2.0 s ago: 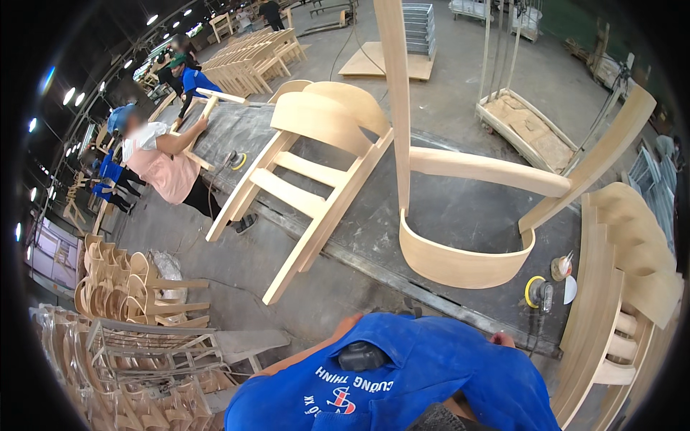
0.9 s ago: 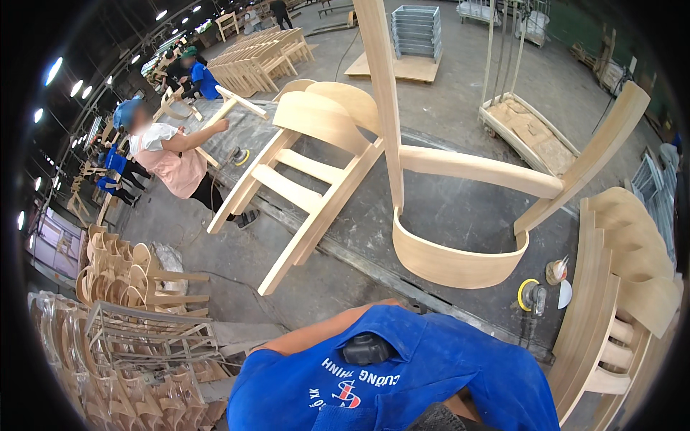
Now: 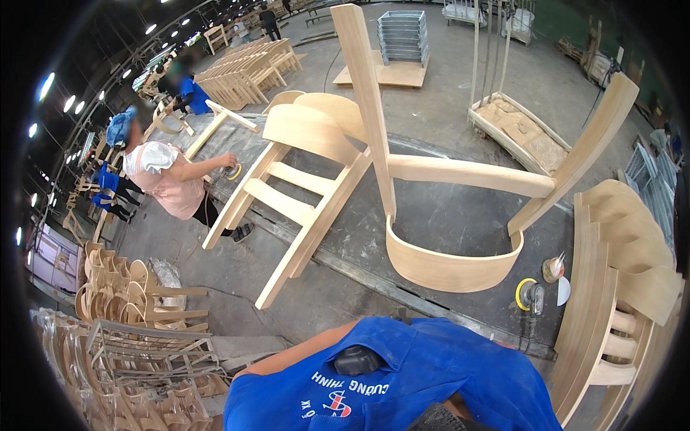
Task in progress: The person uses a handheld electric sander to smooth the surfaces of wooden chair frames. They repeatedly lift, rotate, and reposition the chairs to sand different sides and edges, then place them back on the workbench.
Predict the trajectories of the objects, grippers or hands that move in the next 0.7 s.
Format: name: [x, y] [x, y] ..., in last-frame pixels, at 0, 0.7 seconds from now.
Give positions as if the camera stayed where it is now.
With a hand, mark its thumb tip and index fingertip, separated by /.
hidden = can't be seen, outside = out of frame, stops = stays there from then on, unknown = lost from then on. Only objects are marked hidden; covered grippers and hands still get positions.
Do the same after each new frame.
left hand: [388, 339]/[392, 334] [409, 290]/[417, 274]
right hand: [468, 352]/[467, 347] [491, 333]/[490, 325]

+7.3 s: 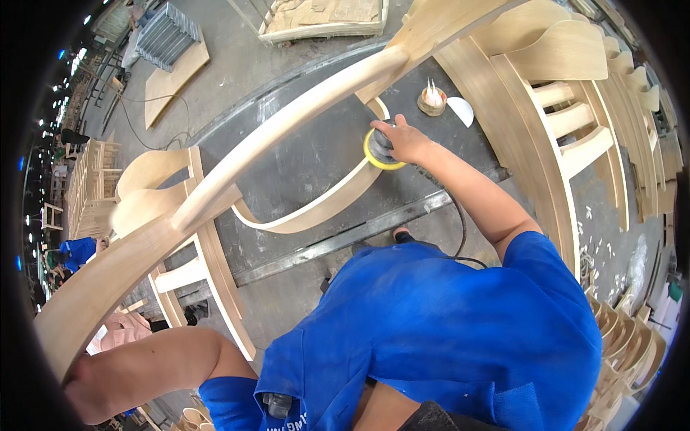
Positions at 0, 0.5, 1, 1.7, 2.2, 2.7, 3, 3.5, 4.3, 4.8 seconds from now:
wooden chair frame with curved backrest: hidden [264, 121] [230, 135] [182, 185] [262, 147] [291, 129] [254, 127] [133, 123] [203, 143] [145, 166]
orbital sander with yellow pad: [385, 147] [435, 153] [439, 156] [430, 156] stops
right hand: [398, 150]/[374, 124] [442, 156]/[438, 127] [444, 164]/[439, 136] [329, 140]/[311, 106] [261, 172]/[247, 155] [271, 172]/[256, 152] [238, 170]/[221, 139] [104, 209]/[99, 141] [233, 127]/[239, 122] [283, 65]/outside

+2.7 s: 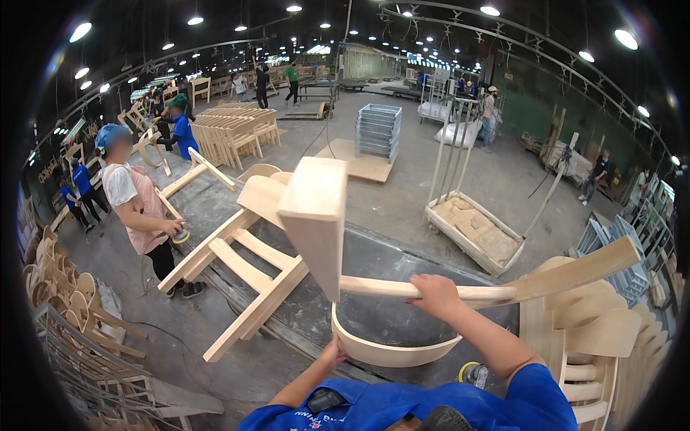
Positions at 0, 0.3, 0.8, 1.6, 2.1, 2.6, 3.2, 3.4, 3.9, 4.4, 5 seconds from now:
wooden chair frame with curved backrest: [423, 291] [416, 270] [416, 204] [431, 258] [441, 244] [428, 243] [417, 244] [424, 244] [457, 260] [468, 254] [459, 254]
orbital sander with yellow pad: [472, 375] [472, 375] [472, 375] [472, 375] [472, 375] [472, 375] [472, 375] [472, 375] [472, 375] [471, 374] [518, 305]
left hand: [334, 332]/[342, 338] [306, 312]/[311, 319] [200, 296]/[198, 279] [259, 128]/[249, 103] [283, 97]/[277, 101] [274, 102]/[270, 103] [287, 115]/[276, 110] [279, 101]/[265, 117] [425, 129]/[388, 126] [435, 125]/[397, 127] [416, 103]/[405, 116]
right hand: [409, 302]/[416, 285] [410, 283]/[420, 262] [411, 225]/[424, 197] [424, 262]/[421, 261] [491, 268]/[518, 246] [480, 260]/[513, 232] [486, 251]/[508, 224] [486, 253]/[502, 237] [467, 279]/[483, 268] [457, 385]/[478, 367] [508, 318]/[530, 303]

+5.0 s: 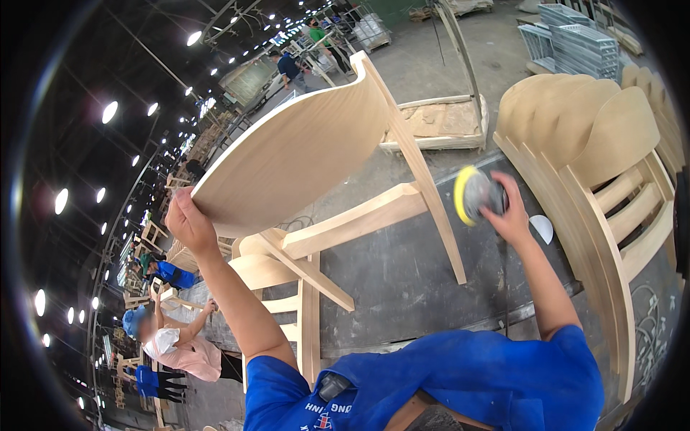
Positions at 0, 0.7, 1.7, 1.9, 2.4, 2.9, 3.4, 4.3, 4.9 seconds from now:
wooden chair frame with curved backrest: [350, 223] [325, 244] [335, 243] [338, 240] [347, 234] [360, 221] [317, 250] [285, 286] [312, 273]
orbital sander with yellow pad: [480, 196] [299, 166] [303, 156] [349, 130] [494, 194] [511, 274] [511, 275] [506, 282] [506, 282]
left hand: [178, 189]/[195, 191] [184, 181]/[197, 188] [182, 185]/[196, 192] [183, 185]/[195, 194] [181, 185]/[194, 194] [183, 180]/[195, 182] [193, 177]/[206, 182] [214, 247]/[200, 246] [260, 276]/[241, 257]
right hand: [485, 212]/[496, 180] [321, 200]/[281, 176] [324, 190]/[300, 154] [364, 140]/[382, 77] [501, 202]/[507, 164] [514, 281]/[511, 258] [515, 279]/[514, 253] [250, 181]/[253, 143] outside/[409, 11]

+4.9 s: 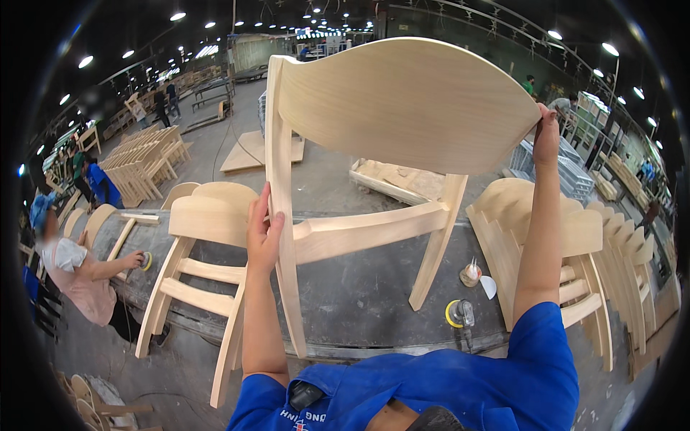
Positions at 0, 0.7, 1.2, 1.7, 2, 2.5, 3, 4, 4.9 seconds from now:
wooden chair frame with curved backrest: [369, 231] [391, 228] [386, 223] [346, 230] [345, 228] [376, 219] [447, 267] [519, 281] [475, 277]
left hand: [280, 215]/[267, 185] [323, 199]/[313, 169] [295, 185]/[315, 191] [274, 246]/[284, 220] [289, 227]/[288, 207] [315, 256]/[248, 220] [432, 345]/[295, 285] [460, 384]/[355, 351] [391, 382]/[353, 386]
right hand: [551, 108]/[525, 108] [567, 116]/[548, 103] [576, 116]/[559, 105] [581, 121]/[550, 118] [572, 158]/[538, 159] [575, 171]/[541, 173] [581, 222]/[554, 221] [581, 247]/[559, 245] [560, 220]/[533, 211]

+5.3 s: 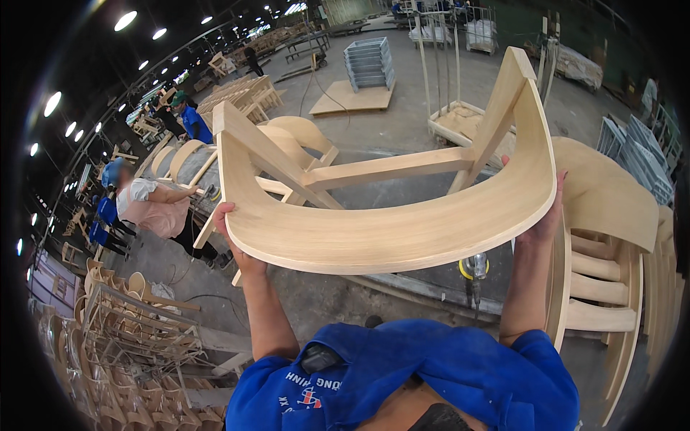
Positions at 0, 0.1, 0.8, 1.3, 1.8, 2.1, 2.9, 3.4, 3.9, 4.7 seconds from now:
wooden chair frame with curved backrest: [388, 167] [390, 168] [433, 171] [435, 173] [418, 168] [354, 156] [343, 149] [391, 110] [375, 124] [345, 133]
left hand: [249, 220]/[230, 204] [249, 220]/[228, 206] [224, 230]/[214, 214] [226, 248]/[215, 232] [242, 235]/[224, 218] [258, 197]/[239, 175] [308, 142]/[326, 130] [399, 97]/[398, 88] [431, 128]/[427, 101] [367, 79]/[363, 75]
right hand: [562, 172]/[529, 148] [560, 173]/[529, 149] [554, 177]/[533, 148] [559, 212]/[536, 171] [561, 200]/[548, 170] [427, 244]/[447, 207] [518, 88]/[540, 63] [387, 24]/outside outside [317, 133]/[436, 45]

